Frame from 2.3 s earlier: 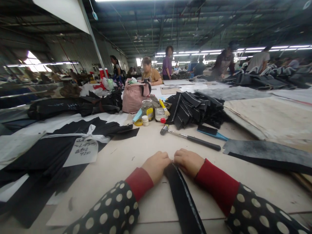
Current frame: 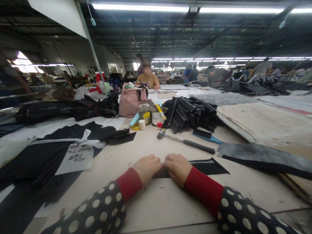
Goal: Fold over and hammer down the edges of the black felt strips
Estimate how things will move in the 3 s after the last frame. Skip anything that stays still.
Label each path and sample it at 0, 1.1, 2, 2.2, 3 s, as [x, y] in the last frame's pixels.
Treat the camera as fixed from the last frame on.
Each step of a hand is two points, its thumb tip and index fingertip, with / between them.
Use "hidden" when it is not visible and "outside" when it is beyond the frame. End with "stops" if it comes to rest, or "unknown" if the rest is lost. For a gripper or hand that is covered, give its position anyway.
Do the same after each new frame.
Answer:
black felt strip: [188, 168] [184, 169] [183, 136] [191, 98] hidden
wide grey fabric piece with black edge: [266, 159] [266, 159] [266, 159] [266, 159] [282, 160]
left hand: [157, 168]/[159, 171] [161, 156]/[162, 159] [147, 142]/[147, 139] [156, 150]/[156, 145] [174, 162]/[178, 162]
right hand: [168, 168]/[165, 169] [171, 159]/[170, 161] [199, 132]/[196, 135] [204, 98]/[204, 99] [246, 146]/[240, 146]

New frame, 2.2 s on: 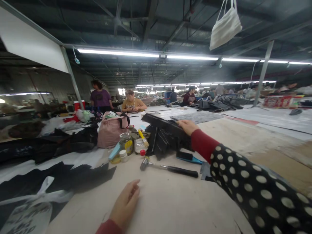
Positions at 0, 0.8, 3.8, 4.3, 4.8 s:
wide grey fabric piece with black edge: [207, 172] [257, 175] hidden hidden hidden
left hand: [137, 188]/[139, 181] [158, 201]/[163, 198] unknown
right hand: [177, 125]/[177, 125] [220, 164]/[217, 165] outside outside outside

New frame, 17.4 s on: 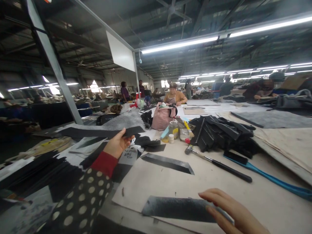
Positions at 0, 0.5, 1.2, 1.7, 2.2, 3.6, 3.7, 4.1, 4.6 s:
wide grey fabric piece with black edge: [110, 127] [115, 151] stops
grey-black strip with angled ends: [168, 162] [168, 163] [206, 190] [206, 192] [206, 192] hidden hidden hidden hidden
dark grey felt strip: [185, 209] [184, 209] [224, 231] [217, 208] [204, 181] [201, 188] stops
left hand: [127, 130]/[131, 133] [171, 169]/[174, 166] [237, 215]/[234, 199] [185, 200]/[188, 199] [172, 173]/[173, 165] [170, 182]/[173, 175] [170, 181]/[173, 175] [170, 181]/[173, 175] [171, 181]/[174, 183]
right hand: [209, 212]/[198, 198] [204, 221]/[195, 211] outside [254, 226]/[250, 228] [241, 193]/[242, 201] [241, 202]/[247, 210] [242, 203]/[248, 210] [244, 204]/[247, 210] [246, 206]/[242, 197]

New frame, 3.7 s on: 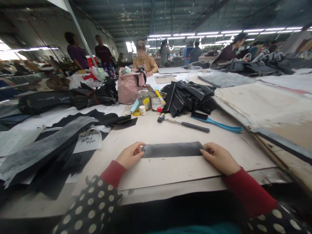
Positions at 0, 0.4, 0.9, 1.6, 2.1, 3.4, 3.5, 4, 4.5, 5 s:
left hand: [142, 153]/[146, 146] [143, 153]/[145, 146] [143, 152]/[147, 153] [161, 145]/[164, 148] [198, 152]/[203, 153] [197, 150]/[203, 150] [198, 151]/[205, 149] [199, 153]/[205, 150] [202, 155]/[205, 153] [202, 153]/[203, 153]
right hand: [202, 151]/[205, 154] [203, 151]/[205, 154] [204, 151]/[202, 146] [205, 152]/[200, 150] [214, 147]/[208, 144] [209, 154]/[203, 154] [209, 155]/[203, 153] [213, 159]/[207, 156] stops

